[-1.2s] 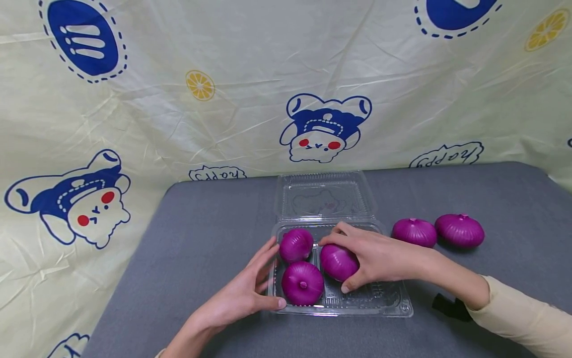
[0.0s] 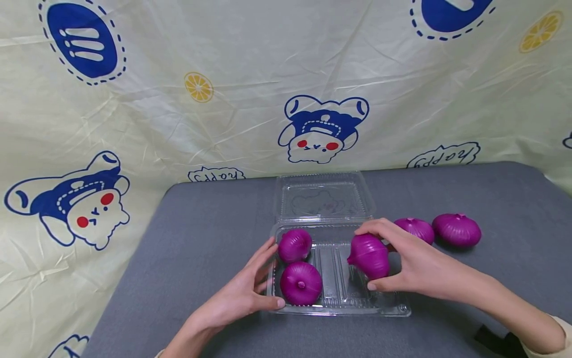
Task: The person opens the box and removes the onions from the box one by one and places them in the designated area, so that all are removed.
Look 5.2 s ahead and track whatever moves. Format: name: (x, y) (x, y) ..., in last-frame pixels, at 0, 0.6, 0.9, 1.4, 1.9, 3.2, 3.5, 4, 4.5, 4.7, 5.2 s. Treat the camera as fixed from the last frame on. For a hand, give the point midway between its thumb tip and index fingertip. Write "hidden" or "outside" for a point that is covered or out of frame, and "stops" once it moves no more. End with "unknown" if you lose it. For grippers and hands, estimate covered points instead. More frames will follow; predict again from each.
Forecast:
purple onion: (369, 257) (391, 268) (409, 266) (440, 261) (466, 248) (510, 220) (513, 221) (511, 230) (505, 230) stops
right hand: (370, 259) (391, 268) (408, 266) (436, 254) (463, 242) (501, 216) (509, 216) (514, 226) (515, 226) (513, 227) (513, 219)

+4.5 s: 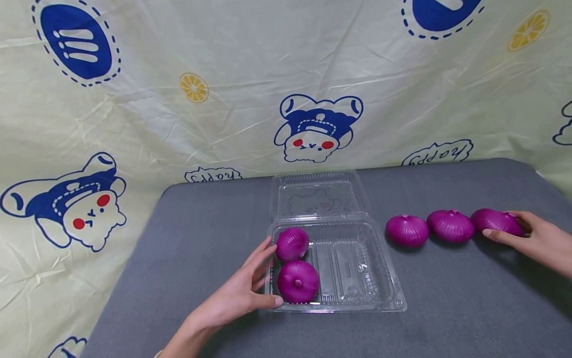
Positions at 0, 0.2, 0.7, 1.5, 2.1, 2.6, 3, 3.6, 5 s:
right hand: (507, 221) (505, 222) (505, 214) (447, 221) (404, 235) (380, 248) (360, 253) (329, 248) (303, 245)

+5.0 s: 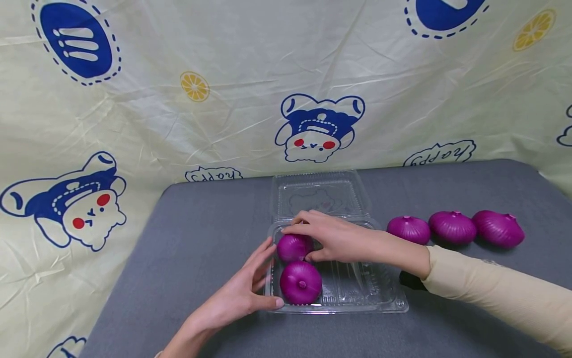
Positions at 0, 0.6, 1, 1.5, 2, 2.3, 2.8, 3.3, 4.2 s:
purple onion: (294, 247) (298, 243) (307, 240) (323, 240) (342, 240) (355, 242) (383, 246) (412, 254) (430, 275)
right hand: (304, 246) (307, 243) (317, 238) (330, 241) (345, 244) (356, 246) (384, 251) (412, 258) (424, 276)

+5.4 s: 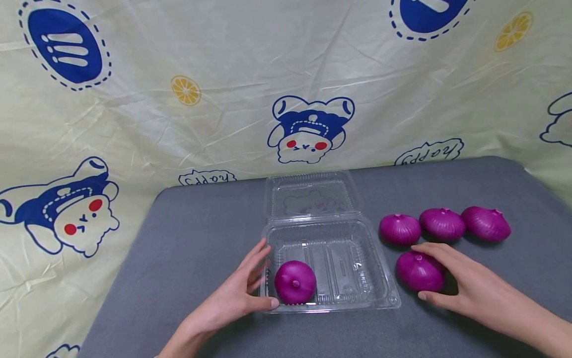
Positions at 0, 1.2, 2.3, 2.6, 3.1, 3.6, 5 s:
purple onion: (295, 282) (295, 282) (295, 282) (295, 282) (296, 283) (305, 275) (364, 276)
right hand: (420, 271) (371, 272) (315, 276) (304, 275) (296, 280) (305, 279) (372, 275)

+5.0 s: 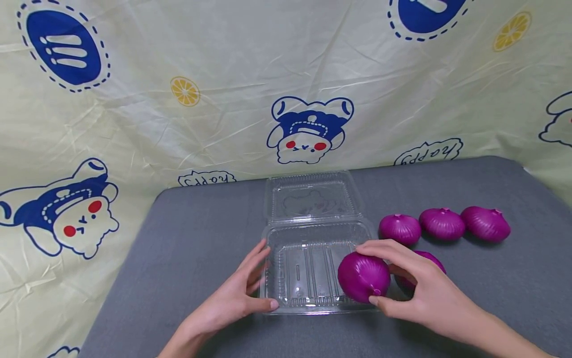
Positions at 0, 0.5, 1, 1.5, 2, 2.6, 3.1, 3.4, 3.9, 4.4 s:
purple onion: (364, 276) (397, 273) (428, 263) (459, 258) (474, 254) (469, 261) (465, 261) (465, 261) (466, 266) (464, 267)
right hand: (371, 275) (406, 273) (436, 260) (464, 252) (479, 242) (475, 250) (470, 249) (473, 249) stops

